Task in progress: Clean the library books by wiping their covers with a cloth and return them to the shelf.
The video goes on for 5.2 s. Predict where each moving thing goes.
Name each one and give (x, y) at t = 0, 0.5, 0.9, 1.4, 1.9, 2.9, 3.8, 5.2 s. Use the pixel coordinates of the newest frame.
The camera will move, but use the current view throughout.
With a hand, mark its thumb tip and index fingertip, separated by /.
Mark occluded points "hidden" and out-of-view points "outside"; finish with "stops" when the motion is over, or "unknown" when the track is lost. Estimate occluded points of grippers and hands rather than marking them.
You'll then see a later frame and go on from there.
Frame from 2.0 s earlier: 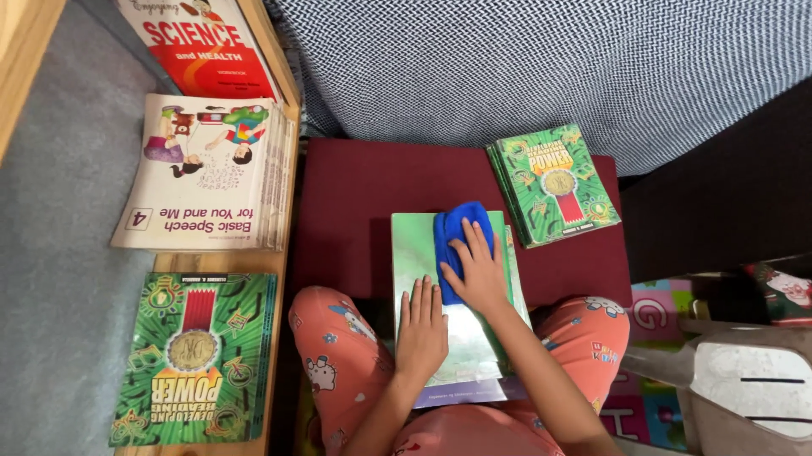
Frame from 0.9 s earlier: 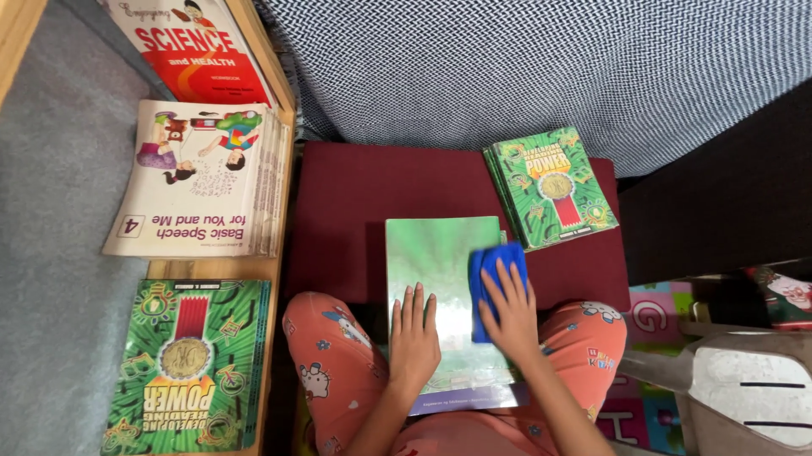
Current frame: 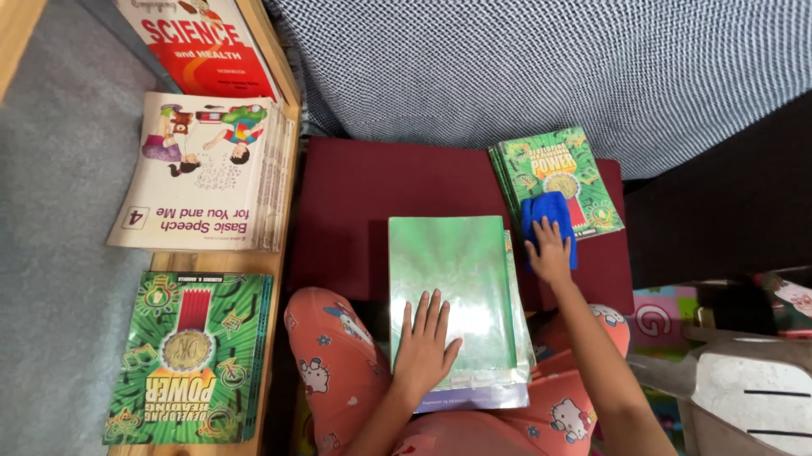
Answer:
green Developing Reading Power book: (450, 299) (483, 288) (517, 244) (469, 270) (450, 303) (439, 311) (349, 315) (100, 322)
left hand: (463, 339)/(448, 301) (499, 337)/(483, 300) (482, 299)/(477, 261) (368, 290)/(371, 262) (410, 324)/(398, 294) (403, 331)/(381, 301) (356, 327)/(326, 303) (249, 340)/(202, 339)
right hand: (525, 240)/(533, 219) (514, 290)/(524, 263) (551, 271)/(564, 235) (466, 325)/(446, 317) (435, 361)/(429, 321) (503, 313)/(518, 285) (460, 282)/(472, 251) (263, 247)/(250, 232)

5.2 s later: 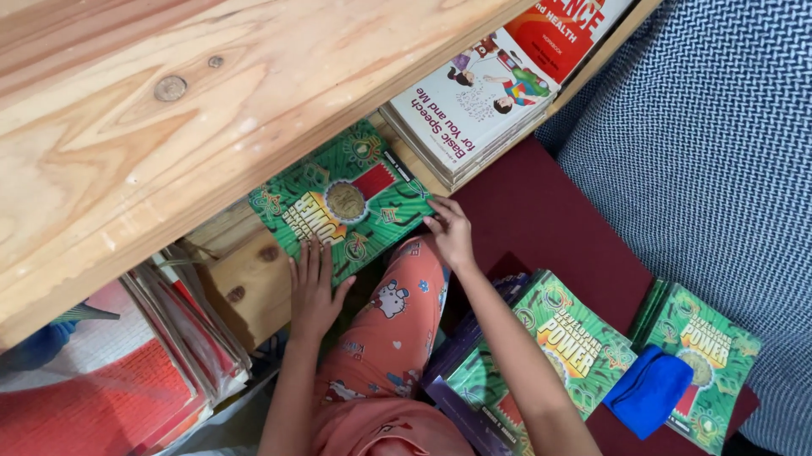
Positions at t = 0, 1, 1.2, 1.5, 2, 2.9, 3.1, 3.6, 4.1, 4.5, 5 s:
blue cleaning cloth: (648, 391) (648, 391) (648, 391) (648, 391) (648, 391) (654, 378) (657, 396) (560, 435) (588, 370) (546, 413) (597, 420)
green Developing Reading Power book: (343, 203) (344, 216) (355, 215) (356, 222) stops
left hand: (355, 276)/(328, 242) (354, 284)/(328, 251) (359, 287)/(332, 252) (410, 296)/(396, 258) (525, 368)/(538, 343) (528, 377)/(545, 351) (528, 377)/(546, 351) (528, 386)/(548, 363) (521, 380)/(543, 363) (512, 380)/(535, 361) (506, 379)/(532, 362)
right hand: (423, 218)/(427, 199) (416, 224)/(426, 199) (436, 223)/(448, 196) (508, 299)/(519, 269) (532, 365)/(553, 341) (604, 370)/(648, 344) (629, 400)/(649, 361) (525, 451)/(549, 416) (558, 345)/(571, 322) (518, 388)/(535, 363) (569, 394)/(586, 370)

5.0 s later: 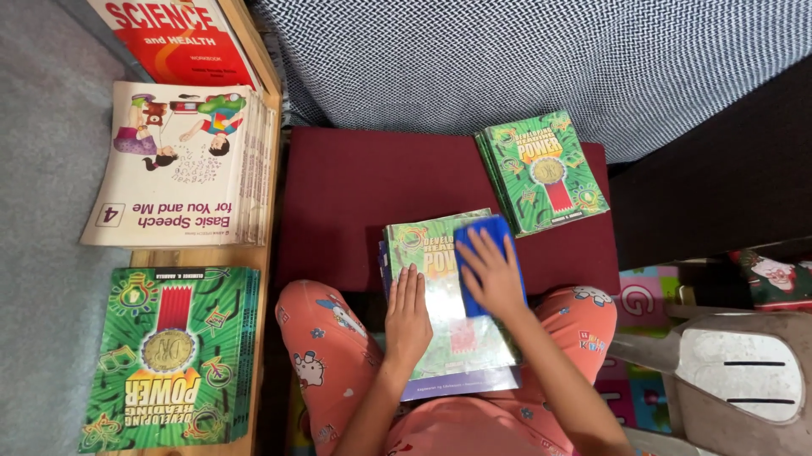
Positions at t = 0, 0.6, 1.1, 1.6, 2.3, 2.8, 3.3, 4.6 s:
blue cleaning cloth: (490, 265) (495, 334) (455, 249) (459, 326) (448, 334) (447, 258) (466, 333) (478, 316)
right hand: (463, 267)/(455, 243) (468, 341)/(462, 311) (428, 250)/(422, 226) (428, 331)/(418, 306) (415, 350)/(406, 321) (418, 262)/(410, 238) (435, 339)/(424, 313) (449, 322)/(441, 295)

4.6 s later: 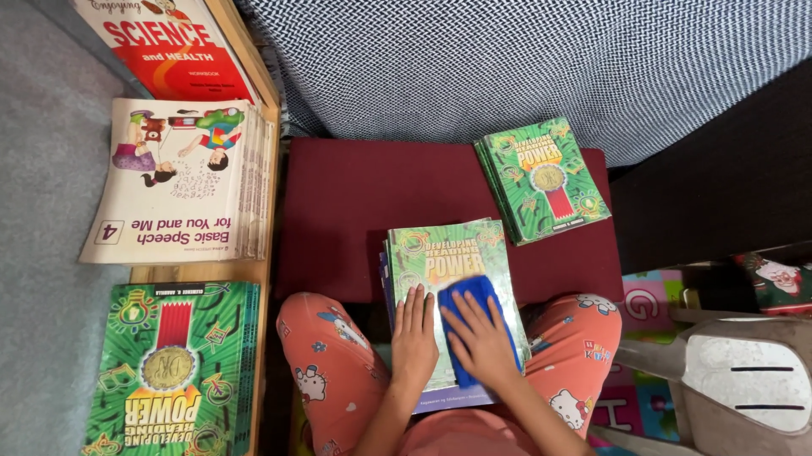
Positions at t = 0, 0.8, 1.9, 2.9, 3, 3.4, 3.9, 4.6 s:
blue cleaning cloth: (478, 329) (491, 341) (494, 324) (458, 292) (452, 268) (458, 312) (424, 252) (425, 299)
left hand: (423, 324)/(431, 294) (441, 321)/(432, 296) (442, 323)/(433, 296) (438, 324)/(431, 296) (438, 324)/(430, 295) (435, 327)/(426, 295) (433, 330)/(422, 297) (422, 333)/(420, 302)
right hand: (449, 334)/(441, 308) (462, 348)/(453, 322) (466, 330)/(457, 302) (430, 299)/(422, 271) (423, 269)/(417, 244) (428, 324)/(423, 291) (396, 256)/(387, 234) (396, 309)/(387, 281)

